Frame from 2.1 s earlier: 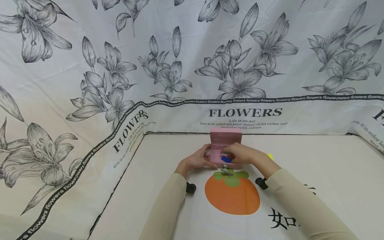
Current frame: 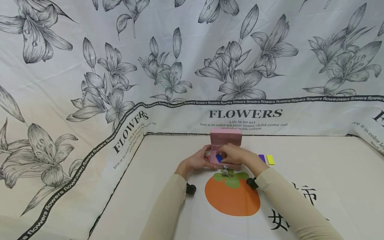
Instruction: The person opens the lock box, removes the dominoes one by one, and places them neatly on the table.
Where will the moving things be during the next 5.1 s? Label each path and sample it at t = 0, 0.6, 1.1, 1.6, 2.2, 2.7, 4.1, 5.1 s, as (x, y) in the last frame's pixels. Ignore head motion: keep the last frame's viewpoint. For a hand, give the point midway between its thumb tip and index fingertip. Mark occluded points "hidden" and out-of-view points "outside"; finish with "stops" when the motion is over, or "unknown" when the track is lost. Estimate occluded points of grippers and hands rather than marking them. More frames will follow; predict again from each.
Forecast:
blue domino: (219, 158) (218, 157) (219, 153) (225, 152) (241, 153) (254, 154) (278, 158) (278, 158)
right hand: (224, 159) (222, 158) (223, 154) (229, 152) (243, 154) (257, 156) (280, 159) (280, 159)

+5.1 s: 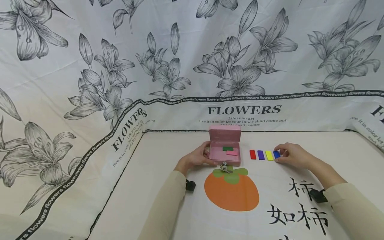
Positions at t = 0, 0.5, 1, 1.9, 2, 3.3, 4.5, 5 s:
right hand: (279, 155) (281, 156) (278, 155) (252, 153) (250, 153) (235, 154) stops

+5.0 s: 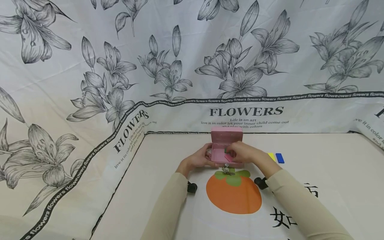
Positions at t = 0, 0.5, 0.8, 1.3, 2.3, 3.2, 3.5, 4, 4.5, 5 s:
pink domino: (229, 157) (227, 157) (227, 157) (226, 155) (237, 153) (259, 154) (267, 155) (282, 154) (289, 157) (288, 156)
right hand: (235, 157) (233, 157) (232, 158) (231, 154) (241, 154) (262, 156) (269, 156) (284, 155) (292, 157) (292, 157)

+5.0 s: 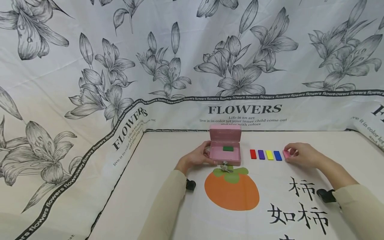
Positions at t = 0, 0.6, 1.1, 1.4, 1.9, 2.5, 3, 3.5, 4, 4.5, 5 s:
right hand: (290, 155) (289, 154) (286, 150) (278, 150) (263, 151) (251, 150) (240, 151) (233, 149) (232, 151) (229, 151) (229, 152)

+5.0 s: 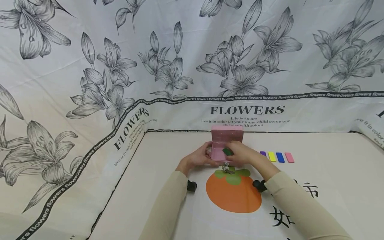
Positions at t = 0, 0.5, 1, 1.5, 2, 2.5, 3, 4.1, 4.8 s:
green domino: (227, 151) (225, 153) (224, 153) (224, 152) (225, 150) (231, 149) (241, 153) (264, 155) (290, 154)
right hand: (231, 153) (230, 155) (228, 155) (227, 155) (229, 151) (235, 150) (244, 153) (266, 157) (291, 156)

